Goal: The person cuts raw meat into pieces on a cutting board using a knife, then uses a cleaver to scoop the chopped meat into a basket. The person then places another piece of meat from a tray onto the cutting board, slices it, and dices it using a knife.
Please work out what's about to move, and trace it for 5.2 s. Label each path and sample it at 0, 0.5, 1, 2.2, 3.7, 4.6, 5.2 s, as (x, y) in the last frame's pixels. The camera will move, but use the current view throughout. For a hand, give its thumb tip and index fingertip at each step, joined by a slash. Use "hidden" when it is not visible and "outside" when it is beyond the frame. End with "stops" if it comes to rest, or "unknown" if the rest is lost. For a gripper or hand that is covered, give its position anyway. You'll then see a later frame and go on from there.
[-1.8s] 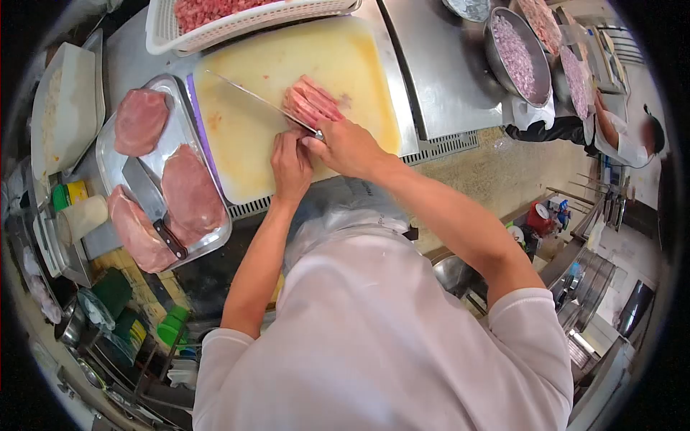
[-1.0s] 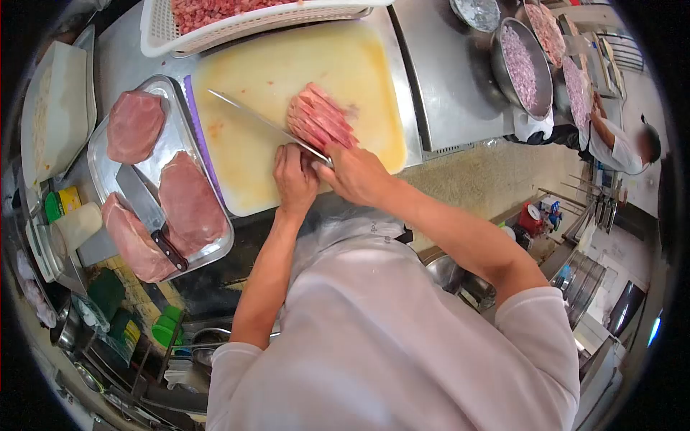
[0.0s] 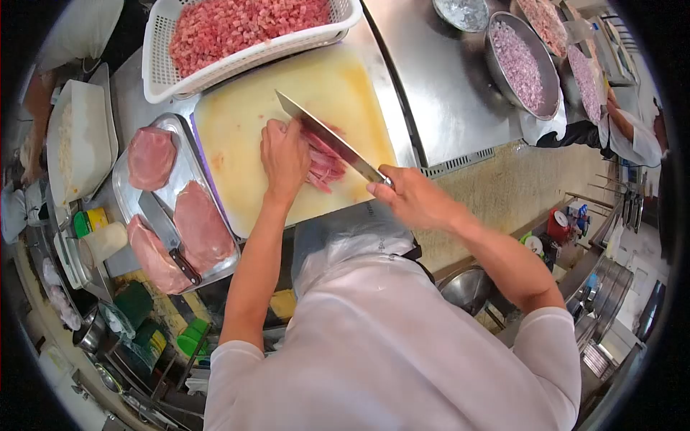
steel cleaver: (331, 140) (320, 121) (336, 126) (328, 130) (351, 126) (313, 131) (316, 126)
bunch of raw meat strips: (317, 157) (312, 156) (312, 153) (313, 151) (298, 157) stops
left hand: (298, 142)/(299, 124) (279, 144)/(271, 130) (309, 149)/(281, 128) (308, 136)/(277, 125) (340, 174)/(343, 157) (301, 135)/(296, 119) (303, 139)/(296, 127)
right hand: (372, 185)/(385, 190) (359, 173)/(372, 175) (361, 184)/(375, 185) (358, 189)/(370, 178) (374, 177)/(377, 187) (349, 176)/(352, 166) (351, 171)/(361, 174)

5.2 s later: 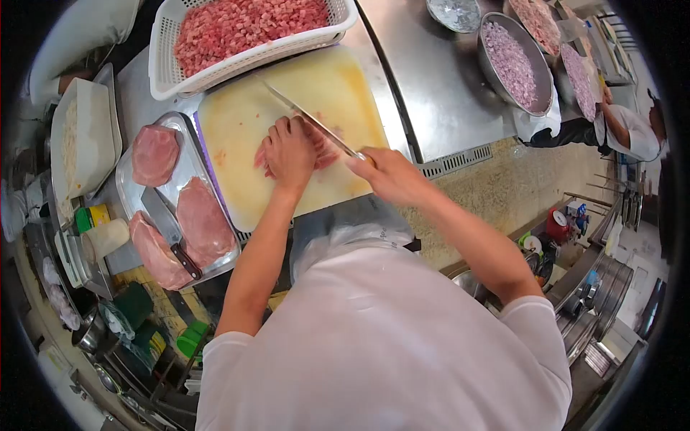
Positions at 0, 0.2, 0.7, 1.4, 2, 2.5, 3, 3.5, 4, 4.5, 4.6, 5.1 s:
steel cleaver: (315, 122) (302, 116) (311, 118) (307, 116) (308, 126) (293, 115) (291, 115) (276, 112) (314, 119) (306, 125) (310, 133) (305, 131)
left hand: (302, 135)/(296, 124) (303, 139)/(296, 125) (318, 157)/(291, 123) (302, 136)/(296, 124) (303, 134)/(297, 120) (290, 136)/(287, 124) (292, 136)/(287, 125) (291, 136)/(285, 130) (295, 136)/(291, 128) stops
right hand: (347, 163)/(357, 168) (331, 160)/(339, 163) (349, 158)/(359, 155) (344, 158)/(355, 165) (326, 168)/(337, 167) (328, 157)/(340, 160) (325, 149)/(334, 149) (309, 146)/(322, 150) (343, 165)/(351, 167) (331, 176)/(343, 188) (330, 183)/(342, 194) (317, 183)/(325, 186)

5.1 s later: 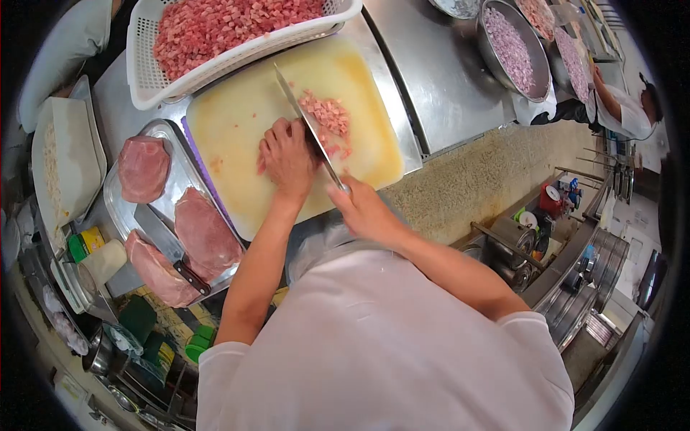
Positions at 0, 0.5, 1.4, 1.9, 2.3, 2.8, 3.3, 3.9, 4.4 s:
steel cleaver: (312, 130) (303, 130) (302, 131) (295, 127) (291, 126) (288, 118) (318, 132) (288, 134) (277, 129)
left hand: (305, 137)/(296, 123) (290, 140)/(285, 127) (292, 142)/(285, 131) (293, 143)/(288, 131) (296, 140)/(287, 130) (295, 143)/(271, 126) (311, 167)/(278, 141) (281, 144)/(276, 135) (281, 140)/(276, 135)
right hand: (332, 186)/(336, 187) (340, 169)/(348, 175) (341, 185)/(348, 183) (324, 175)/(333, 180) (309, 174)/(317, 162) (318, 167)/(327, 161) (359, 177)/(361, 181) (329, 163)/(335, 162) (320, 162)/(334, 167)

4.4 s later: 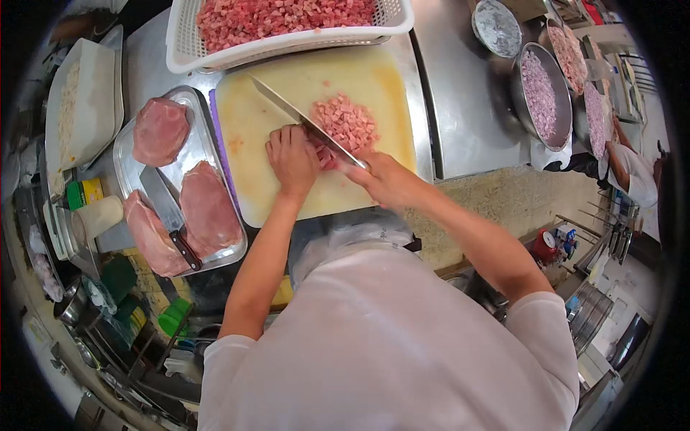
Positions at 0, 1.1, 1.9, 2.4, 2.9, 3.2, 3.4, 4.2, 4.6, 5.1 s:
steel cleaver: (307, 124) (329, 145) (315, 127) (314, 135) (314, 129) (289, 123) (286, 123) (313, 151) (316, 172) (297, 163)
bunch of raw meat strips: (308, 151) (309, 154) (307, 153) (306, 154) (302, 158) (299, 157) (299, 160) (301, 166) (296, 162) (289, 164)
left hand: (306, 135)/(302, 129) (310, 143)/(304, 135) (310, 141)/(309, 130) (309, 145)/(306, 132) (294, 141)/(293, 133) (297, 145)/(295, 137) (293, 145)/(290, 136) (314, 175)/(284, 142) (290, 150)/(286, 143) (282, 157)/(279, 146)
right hand: (342, 165)/(353, 173) (359, 204)/(364, 199) (334, 184)/(342, 198) (327, 193)/(337, 210) (334, 183)/(344, 193) (316, 174)/(325, 176) (318, 167)/(329, 167) (337, 194)/(346, 191) (352, 228)/(360, 217) (328, 216)/(339, 208)

